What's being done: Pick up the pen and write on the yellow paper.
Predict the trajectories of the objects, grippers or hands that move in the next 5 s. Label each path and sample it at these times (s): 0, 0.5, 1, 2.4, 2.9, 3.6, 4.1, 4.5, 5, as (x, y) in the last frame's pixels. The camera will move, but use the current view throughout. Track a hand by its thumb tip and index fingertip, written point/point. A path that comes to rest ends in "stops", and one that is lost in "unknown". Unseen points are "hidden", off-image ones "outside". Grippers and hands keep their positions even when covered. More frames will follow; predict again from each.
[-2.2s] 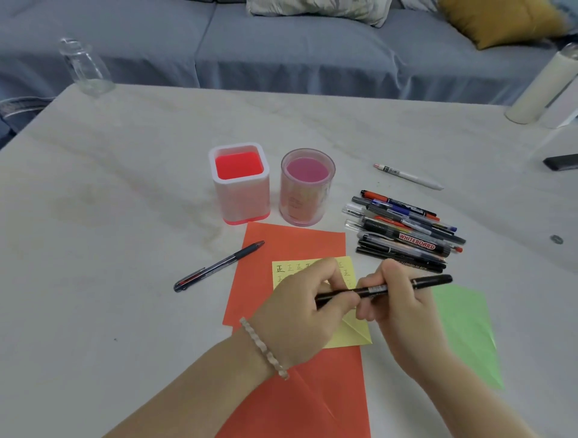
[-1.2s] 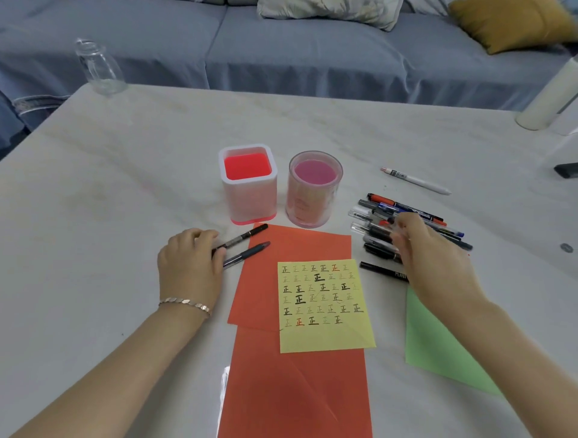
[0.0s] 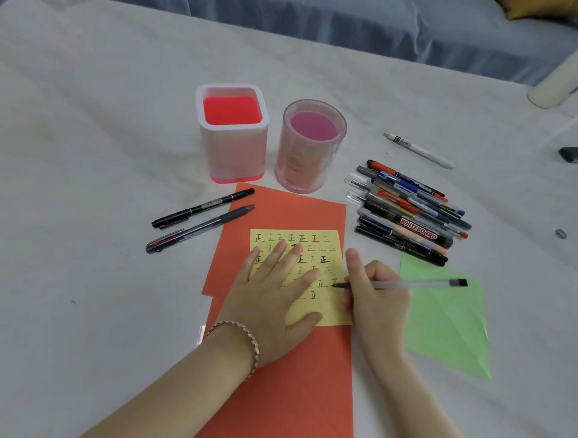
clear gel pen with black ends: (401, 284) (388, 291) (384, 291) (385, 289) (391, 291) (399, 289) (392, 294) (393, 295) (403, 296)
left hand: (315, 312)/(312, 276) (317, 313)/(314, 276) (316, 312)/(314, 275) (317, 313)/(316, 274) (317, 313)/(315, 274) (317, 311)/(315, 275) (317, 312)/(316, 273) (317, 312)/(316, 275) (311, 291)/(306, 269)
right hand: (351, 250)/(352, 289) (345, 269)/(355, 302) (342, 270)/(353, 303) (342, 274)/(350, 303) (346, 276)/(359, 305) (341, 259)/(354, 278) (346, 278)/(357, 306) (350, 280)/(362, 305) (348, 261)/(350, 261)

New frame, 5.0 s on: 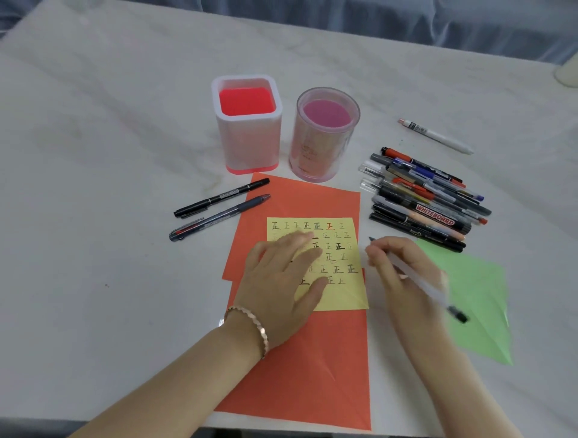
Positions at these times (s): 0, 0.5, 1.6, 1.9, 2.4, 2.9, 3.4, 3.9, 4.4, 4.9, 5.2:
clear gel pen with black ends: (418, 279) (313, 248) (199, 187) stops
Carbon Black pen with gold lettering: (415, 234) (415, 234) (354, 224) (366, 239) (385, 251) (426, 268) (430, 272) (414, 279) (410, 278) (413, 278) (415, 279)
short black pen cap: hidden hidden (301, 232) (309, 247) (330, 284) (266, 246) (227, 224) stops
left hand: (327, 275)/(321, 255) (308, 248)/(316, 254) (318, 234)/(335, 228) (333, 249)/(341, 248) (366, 281)/(356, 278) (237, 241)/(243, 227) (338, 314)/(352, 297) stops
right hand: (363, 247)/(364, 246) (390, 247)/(378, 219) (382, 223)/(415, 178) (358, 219)/(353, 239) (353, 226)/(366, 271) (396, 237)/(394, 267) (393, 238)/(400, 274) (375, 255)/(387, 283) (369, 256)/(381, 283) (373, 257)/(385, 284) (374, 260)/(385, 285)

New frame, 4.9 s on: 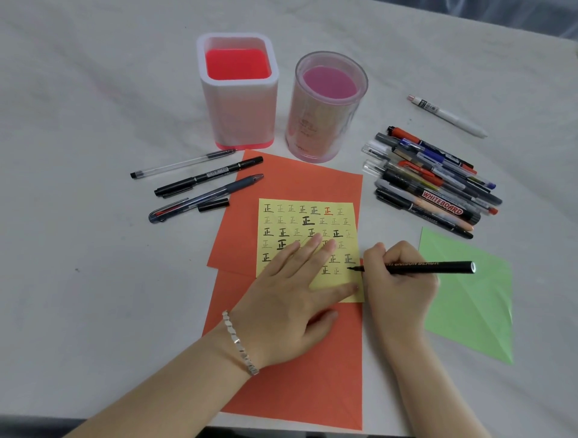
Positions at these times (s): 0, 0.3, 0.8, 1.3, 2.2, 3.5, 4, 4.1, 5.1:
Carbon Black pen with gold lettering: (413, 268) (414, 269) (416, 269) (417, 270) (430, 267) (445, 247) (408, 253) (411, 251) (279, 213)
short black pen cap: (214, 205) (214, 205) (214, 205) (214, 205) (214, 205) (313, 253) (321, 263) (326, 256) (233, 240)
black twin-tip marker: (424, 214) (424, 214) (424, 214) (424, 214) (424, 214) (424, 214) (424, 214) (424, 214) (404, 207)
black marker cap with clip: hidden hidden hidden hidden hidden (402, 197) (402, 197) (402, 197) (388, 200)
left hand: (334, 307)/(350, 285) (334, 306)/(350, 285) (334, 306)/(350, 285) (334, 306)/(350, 285) (326, 295)/(339, 268) (325, 255)/(337, 247) (342, 259)/(344, 254) (345, 254)/(347, 248) (249, 232)/(252, 226)
right hand: (374, 247)/(386, 277) (375, 250)/(386, 278) (375, 249)/(388, 279) (374, 252)/(386, 280) (390, 234)/(396, 263) (420, 206)/(394, 242) (377, 216)/(365, 260) (388, 215)/(365, 253) (409, 211)/(397, 194)

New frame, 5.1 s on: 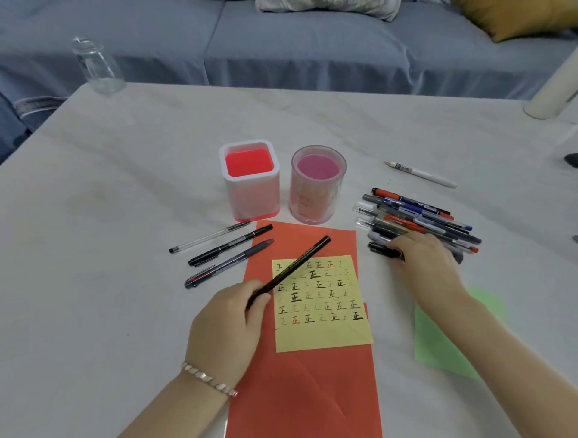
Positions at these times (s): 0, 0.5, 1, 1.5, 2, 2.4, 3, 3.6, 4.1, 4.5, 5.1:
Carbon Black pen with gold lettering: (289, 270) (238, 248) stops
short black pen cap: (254, 297) (226, 280) (202, 265) stops
black twin-tip marker: (395, 254) (389, 248) (333, 265) (368, 300) (384, 326) (406, 325) (351, 306) (343, 315) stops
black marker cap with clip: (381, 249) (377, 244) (303, 285) (318, 321) (226, 290) (217, 286) stops
left hand: (266, 289)/(268, 284) (213, 271)/(210, 252) (302, 289)/(314, 290) (338, 323)/(341, 316) (230, 293)/(230, 291) (297, 340)/(289, 299) (295, 329)/(293, 288) (283, 326)/(293, 289) stops
right hand: (400, 257)/(388, 243) (387, 255)/(383, 241) (338, 277)/(352, 272) (319, 280)/(344, 312) (339, 315)/(345, 313) (364, 303)/(358, 301) (312, 279)/(326, 318) (310, 295)/(323, 323) stops

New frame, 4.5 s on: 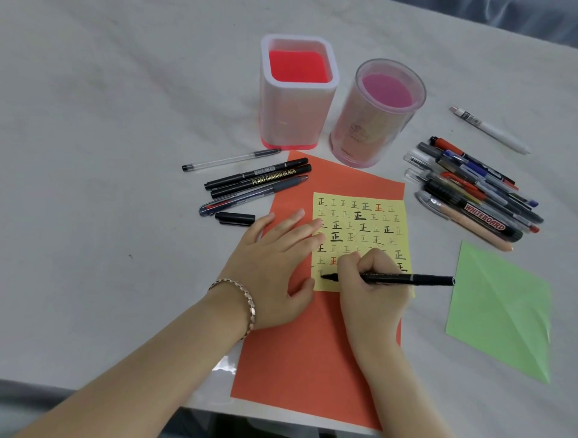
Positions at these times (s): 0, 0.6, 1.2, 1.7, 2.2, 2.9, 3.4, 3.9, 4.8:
black twin-tip marker: (388, 279) (387, 277) (394, 280) (442, 277) (470, 286) outside (528, 300) (505, 264) (250, 240)
black marker cap with clip: (235, 219) (235, 219) (235, 219) (235, 219) (247, 229) (362, 274) (404, 296) (340, 275) (234, 240)
peach fountain pen: (464, 221) (464, 221) (464, 221) (464, 221) (464, 221) (464, 221) (464, 221) (464, 221) (433, 212)
clear fountain pen cap: (433, 203) (433, 203) (433, 203) (433, 203) (433, 203) (433, 203) (433, 203) (433, 203) (406, 201)
thick black whiteboard marker: (473, 210) (473, 210) (473, 210) (473, 210) (473, 210) (473, 210) (473, 210) (473, 210) (533, 237)
left hand: (312, 278)/(323, 236) (313, 277)/(324, 236) (313, 277)/(324, 236) (287, 248)/(305, 224) (235, 235)/(240, 229) (367, 274)/(392, 276) (436, 284)/(415, 302) (424, 253)/(417, 244) (332, 232)/(332, 197)
right hand: (349, 255)/(364, 285) (347, 251)/(361, 283) (354, 258)/(369, 285) (388, 229)/(385, 265) (387, 251)/(400, 271) (445, 244)/(446, 276) (419, 244)/(456, 301) (415, 238)/(424, 272) (439, 212)/(436, 206)

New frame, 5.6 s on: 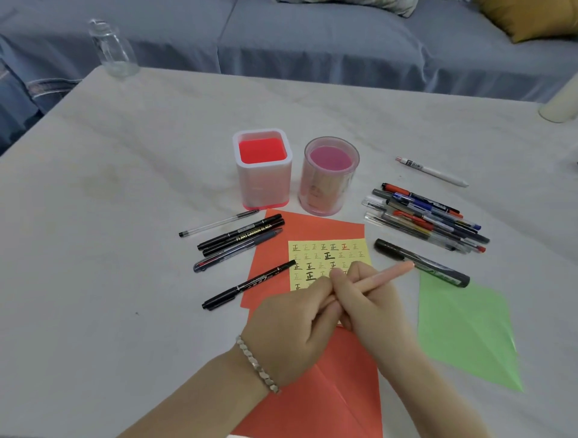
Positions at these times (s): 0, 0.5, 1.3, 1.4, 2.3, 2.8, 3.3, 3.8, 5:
black twin-tip marker: (249, 284) (249, 284) (237, 249) (231, 251) stops
black marker cap with clip: (219, 300) (206, 285) (193, 269) (192, 269) (201, 266) stops
peach fountain pen: (368, 284) (422, 286) (408, 293) (410, 293) (360, 300) (360, 303) stops
clear fountain pen cap: (285, 261) (237, 275) (261, 267) (259, 267) (241, 267) stops
left hand: (345, 306)/(349, 305) (250, 280)/(236, 274) (250, 275)/(249, 251) (257, 268)/(254, 239) (304, 315)/(303, 285) stops
right hand: (328, 267)/(352, 296) (394, 261)/(407, 288) (379, 269)/(390, 295) (382, 268)/(391, 294) (325, 278)/(335, 303) (329, 287)/(344, 309) (332, 289)/(343, 311) (331, 293)/(343, 312) (335, 295)/(347, 314)

